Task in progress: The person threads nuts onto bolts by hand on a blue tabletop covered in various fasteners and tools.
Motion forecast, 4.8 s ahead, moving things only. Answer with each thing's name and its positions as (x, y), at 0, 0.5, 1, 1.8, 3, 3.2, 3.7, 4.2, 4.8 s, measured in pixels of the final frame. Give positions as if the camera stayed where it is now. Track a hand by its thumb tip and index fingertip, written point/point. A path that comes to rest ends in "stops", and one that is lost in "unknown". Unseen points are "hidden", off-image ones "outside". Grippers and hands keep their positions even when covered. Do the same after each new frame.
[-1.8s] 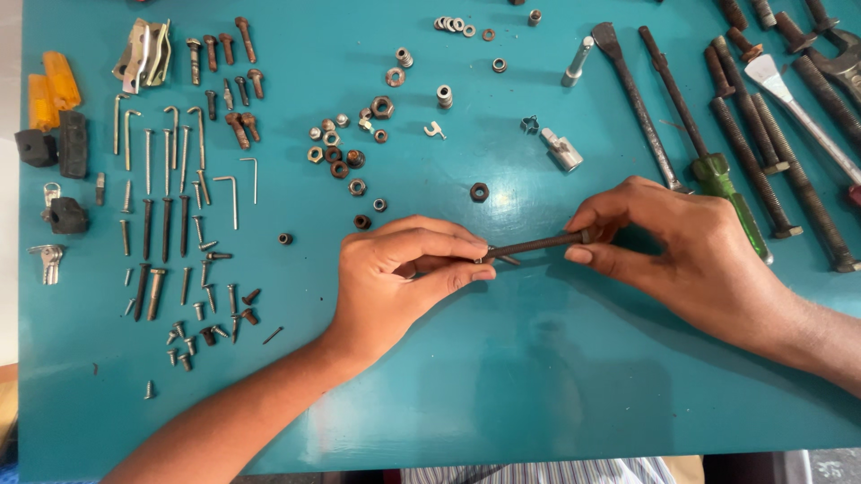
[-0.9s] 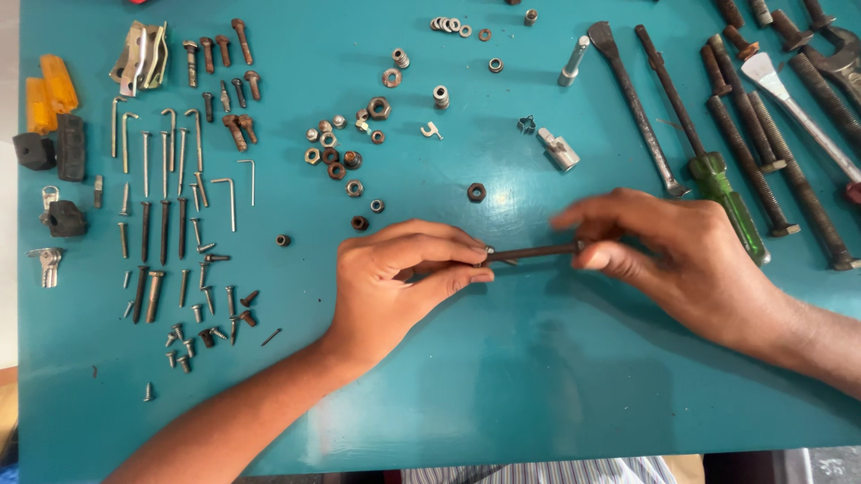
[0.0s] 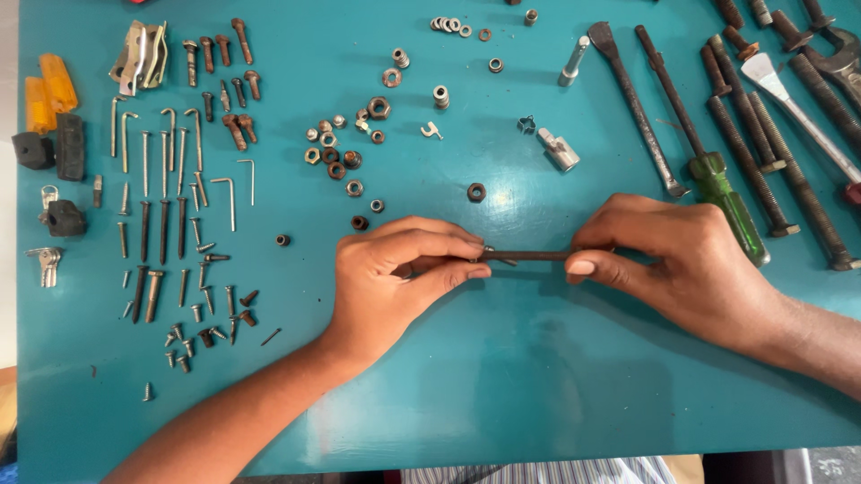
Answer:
right hand: (583, 279)/(578, 253) (581, 282)/(577, 255) (576, 279)/(574, 248) (571, 295)/(571, 238) (578, 276)/(577, 235) (571, 287)/(570, 237) (569, 282)/(567, 246) (568, 291)/(566, 254) (570, 301)/(559, 242)

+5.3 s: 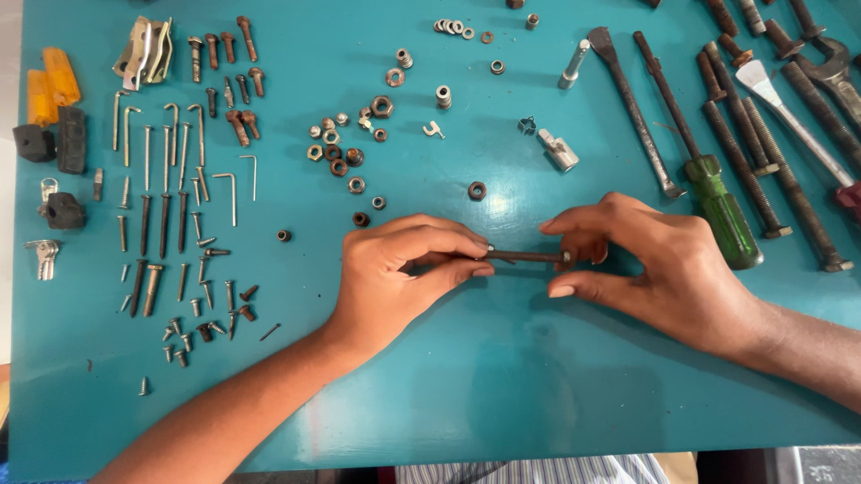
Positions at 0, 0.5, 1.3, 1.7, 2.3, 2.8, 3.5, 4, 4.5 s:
right hand: (567, 294)/(560, 239) (568, 290)/(564, 235) (570, 282)/(574, 244) (565, 301)/(569, 244) (563, 292)/(566, 257) stops

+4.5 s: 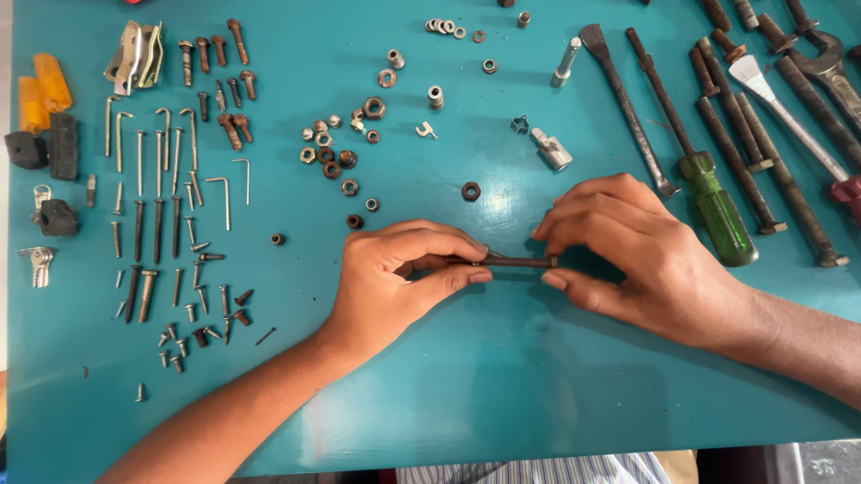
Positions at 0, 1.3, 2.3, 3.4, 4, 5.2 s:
right hand: (554, 285)/(555, 249) (546, 289)/(544, 260) (542, 302)/(540, 246) stops

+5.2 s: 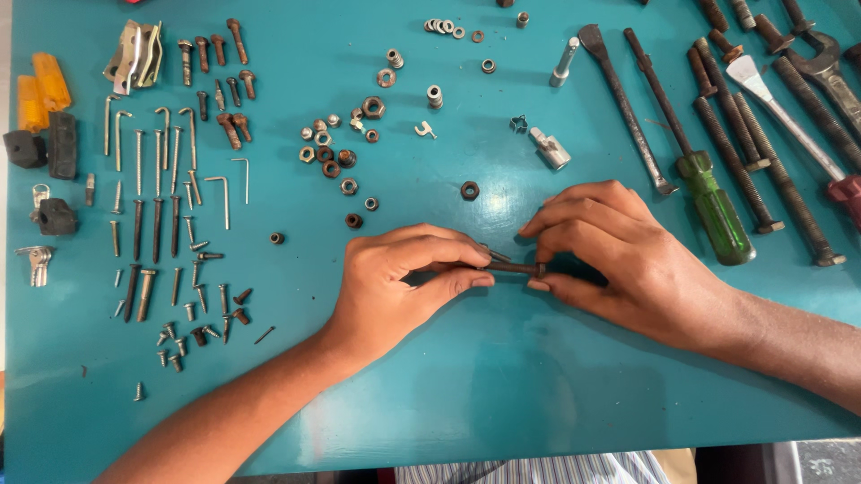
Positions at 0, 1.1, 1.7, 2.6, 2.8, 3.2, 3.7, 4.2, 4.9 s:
left hand: (478, 276)/(481, 254) (477, 277)/(477, 256) (480, 279)/(478, 260) (481, 281)/(476, 261) (482, 283)/(477, 262) (483, 285)/(478, 265) (489, 294)/(484, 274) (491, 293)/(484, 271) (486, 285)/(483, 262)
right hand: (542, 296)/(541, 255) (541, 302)/(542, 253) (543, 299)/(542, 263) (542, 307)/(540, 254) (542, 302)/(543, 258) (536, 311)/(538, 253) (539, 320)/(535, 258) (535, 301)/(532, 265) (548, 287)/(536, 275)

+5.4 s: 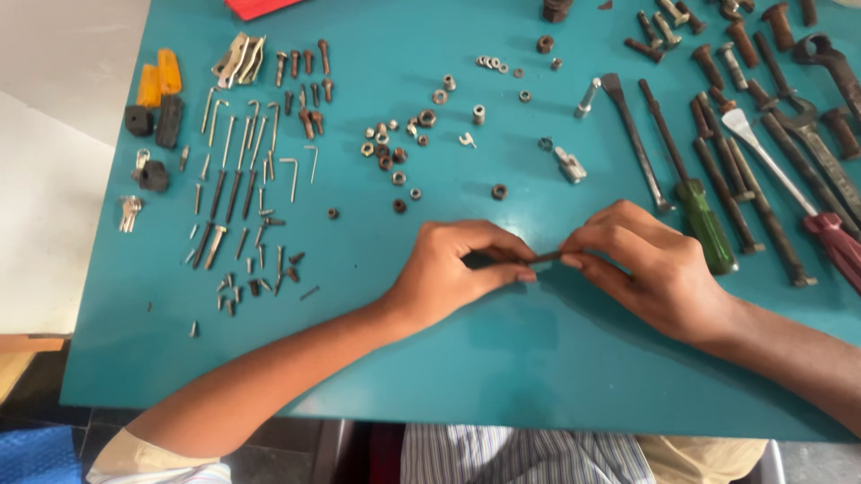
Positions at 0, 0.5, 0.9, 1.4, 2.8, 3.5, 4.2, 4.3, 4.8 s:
left hand: (525, 273)/(526, 255) (533, 264)/(531, 245) stops
right hand: (571, 272)/(569, 247) (580, 274)/(569, 245) (574, 280)/(586, 248) (565, 285)/(566, 248) (566, 285)/(573, 252) (561, 296)/(573, 245) (562, 295)/(567, 251) stops

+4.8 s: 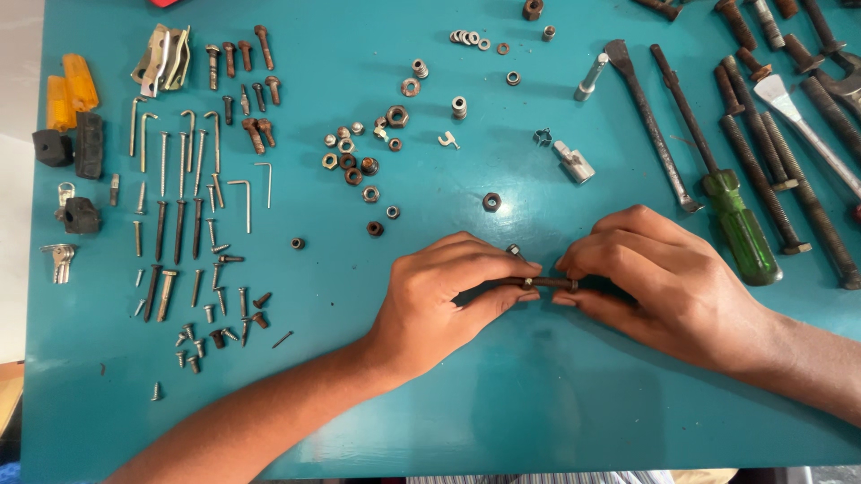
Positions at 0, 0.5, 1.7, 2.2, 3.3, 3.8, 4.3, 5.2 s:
right hand: (569, 313)/(575, 269) (572, 313)/(571, 272) (569, 313)/(572, 267) (566, 319)/(570, 270) (567, 312)/(564, 272) (563, 321)/(562, 267) (565, 315)/(564, 268) (560, 328)/(561, 276)

